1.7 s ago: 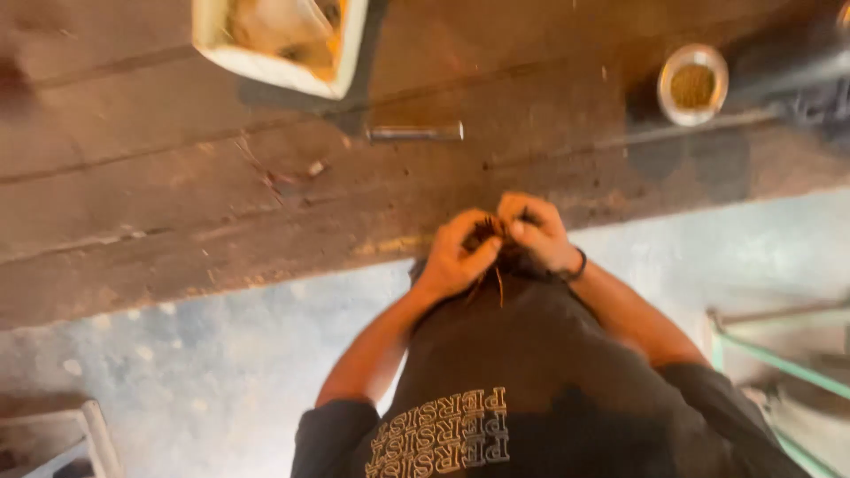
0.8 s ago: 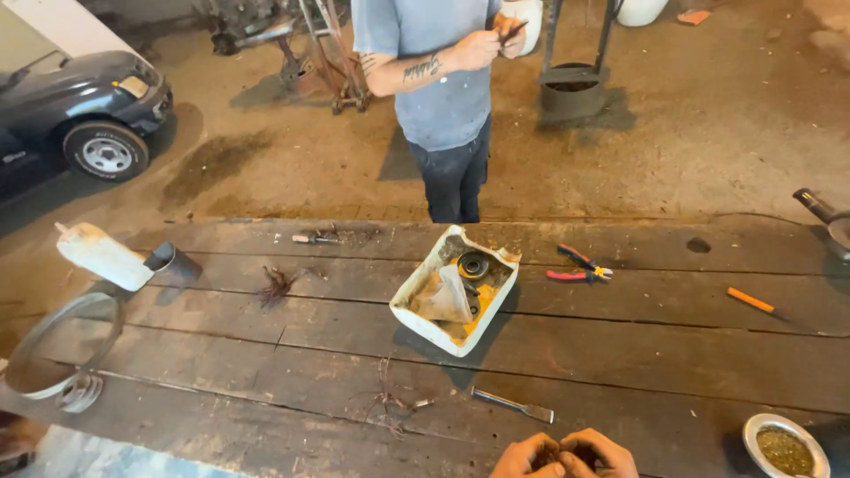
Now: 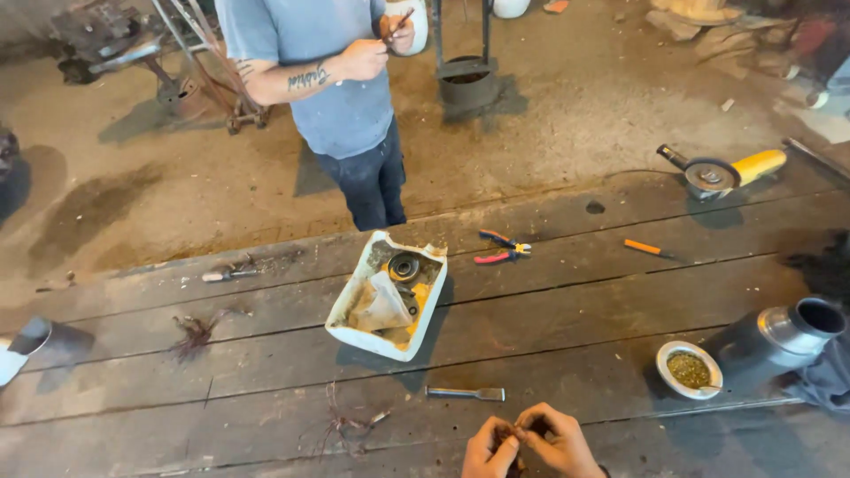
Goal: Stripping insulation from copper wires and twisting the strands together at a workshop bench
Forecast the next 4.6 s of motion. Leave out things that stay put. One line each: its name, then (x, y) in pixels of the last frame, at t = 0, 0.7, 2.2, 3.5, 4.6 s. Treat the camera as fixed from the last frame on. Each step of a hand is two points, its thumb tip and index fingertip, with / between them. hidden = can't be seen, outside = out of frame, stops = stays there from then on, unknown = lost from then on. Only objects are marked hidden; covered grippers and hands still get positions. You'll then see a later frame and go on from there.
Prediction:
bundle of copper wire strands: (514, 438) (522, 466) outside outside outside
left hand: (516, 437)/(517, 439) (526, 446)/(526, 449) outside outside outside
right hand: (517, 430)/(522, 423) (537, 457)/(532, 451) outside outside outside

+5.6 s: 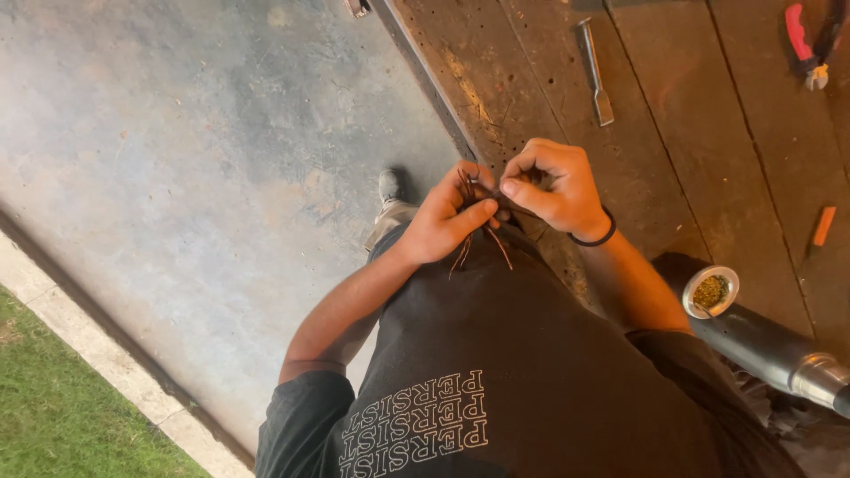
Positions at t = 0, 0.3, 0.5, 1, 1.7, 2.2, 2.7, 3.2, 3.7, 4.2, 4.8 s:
bundle of copper wire strands: (478, 207) (488, 209) (496, 208) (497, 213) (497, 213) (500, 215) (496, 219) (472, 238) (476, 232) (479, 229) (475, 237)
left hand: (494, 203)/(495, 186) (494, 206)/(504, 196) (499, 201)/(515, 196) (507, 203)/(522, 196) (508, 202)/(521, 203) (516, 216)/(521, 209) (506, 214)/(511, 205) (478, 227)/(480, 220) (481, 222)/(487, 212) (480, 218)/(487, 215) (485, 226)/(487, 223)
right hand: (499, 186)/(507, 180) (515, 189)/(514, 184) (516, 193)/(518, 168) (505, 192)/(515, 186) (518, 194)/(521, 184) (511, 188)/(520, 178) (514, 199)/(520, 183) (485, 228)/(493, 213) (498, 232)/(501, 238) (503, 240)/(508, 231) (488, 233)/(489, 227)

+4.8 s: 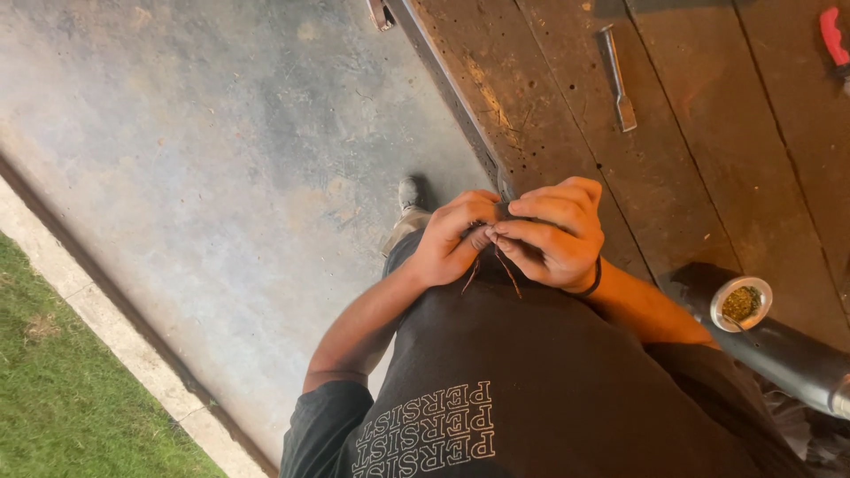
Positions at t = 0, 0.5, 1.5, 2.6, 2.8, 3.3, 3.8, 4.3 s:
bundle of copper wire strands: (486, 239) (489, 243) (481, 291) (481, 255) (479, 242) (487, 237) (488, 226) (487, 223)
left hand: (496, 228)/(498, 226) (493, 233)/(500, 230) (488, 283)/(501, 285) (484, 247)/(489, 250) (485, 238)/(490, 237) (500, 230)/(499, 228) (504, 221)/(505, 221) (504, 214)/(505, 215)
right hand: (498, 234)/(499, 229) (507, 241)/(508, 232) (517, 264)/(517, 235) (521, 236)/(522, 227) (503, 220)/(506, 219) (526, 236)/(521, 216) (524, 206)/(521, 214) (522, 206)/(515, 204)

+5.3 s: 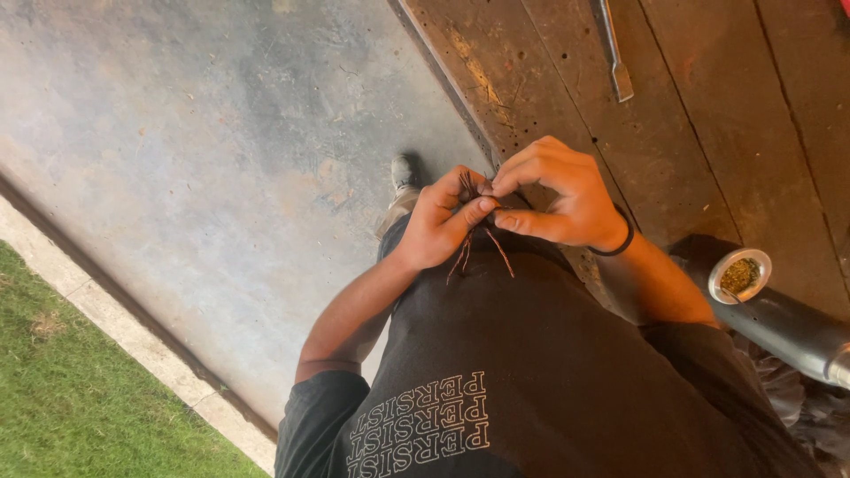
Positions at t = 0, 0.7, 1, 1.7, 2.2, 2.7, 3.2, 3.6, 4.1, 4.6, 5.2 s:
bundle of copper wire strands: (478, 210) (464, 205) (457, 194) (469, 188) (537, 228) (535, 343) (523, 397) (516, 435) (507, 455) (505, 431) (490, 445)
left hand: (489, 200)/(488, 195) (467, 188)/(468, 179) (460, 190)/(460, 178) (489, 204)/(479, 207) (533, 229)/(527, 234) (537, 328)/(540, 325) (515, 360)/(520, 358) (511, 416)/(515, 411) (506, 442)/(507, 435) (503, 416)/(507, 409) (488, 435)/(491, 431)
right hand: (495, 226)/(496, 194) (482, 210)/(478, 186) (480, 196)/(469, 181) (486, 195)/(488, 214) (530, 240)/(522, 245) (545, 384)/(551, 377) (531, 459)/(543, 444) outside/(520, 456) outside/(502, 474) (508, 460)/(491, 454) outside/(477, 459)

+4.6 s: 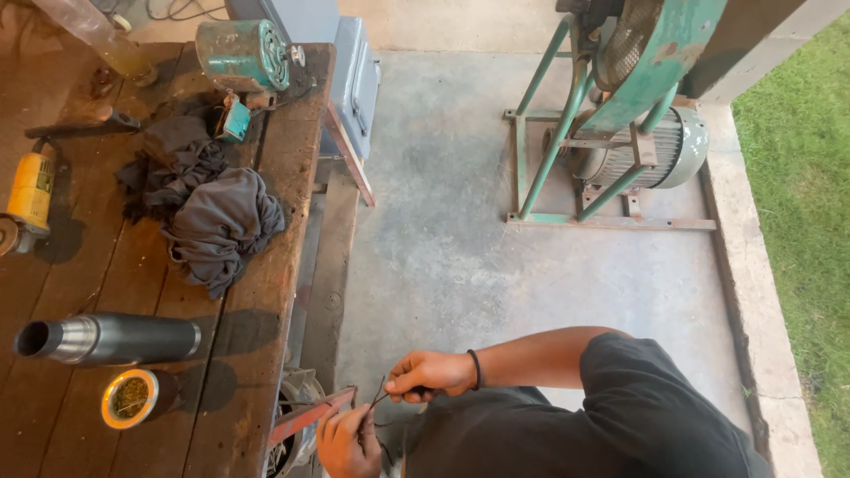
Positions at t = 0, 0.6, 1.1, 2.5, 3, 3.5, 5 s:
bundle of copper wire strands: (373, 406) (395, 405) outside outside outside outside outside
left hand: (370, 411)/(367, 406) (395, 402)/(394, 397) outside outside outside outside outside
right hand: (386, 385)/(397, 400) (412, 392)/(417, 395) outside outside outside outside outside

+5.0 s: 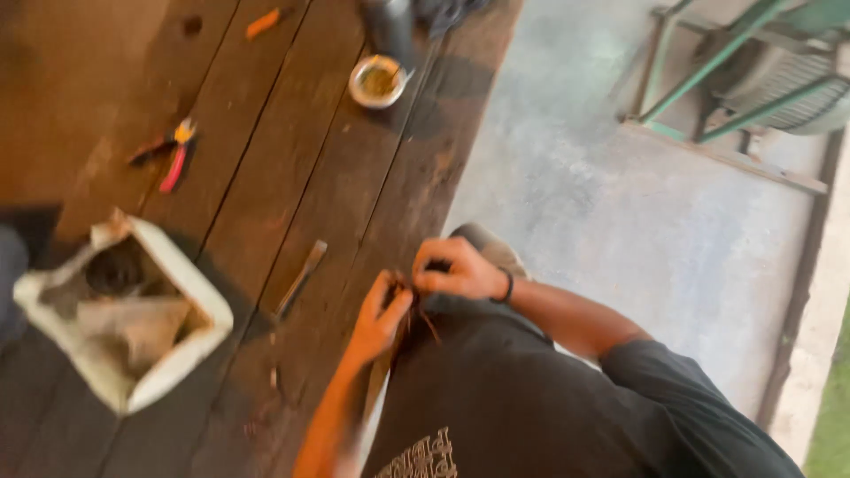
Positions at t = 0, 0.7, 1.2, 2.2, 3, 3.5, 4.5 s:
bundle of copper wire strands: (412, 297) (403, 301) (413, 297) (431, 297) (428, 287) (424, 288) (438, 313)
left hand: (408, 292)/(405, 291) (400, 294)/(398, 285) (416, 289)/(416, 280) (424, 291)/(431, 288) (423, 274)/(434, 285) (421, 274)/(430, 290) (444, 310)/(450, 303)
right hand: (413, 281)/(416, 277) (401, 270)/(400, 267) (413, 284)/(422, 277) (424, 271)/(423, 277) (426, 276)/(436, 266) (424, 273)/(428, 265) (433, 298)/(433, 294)

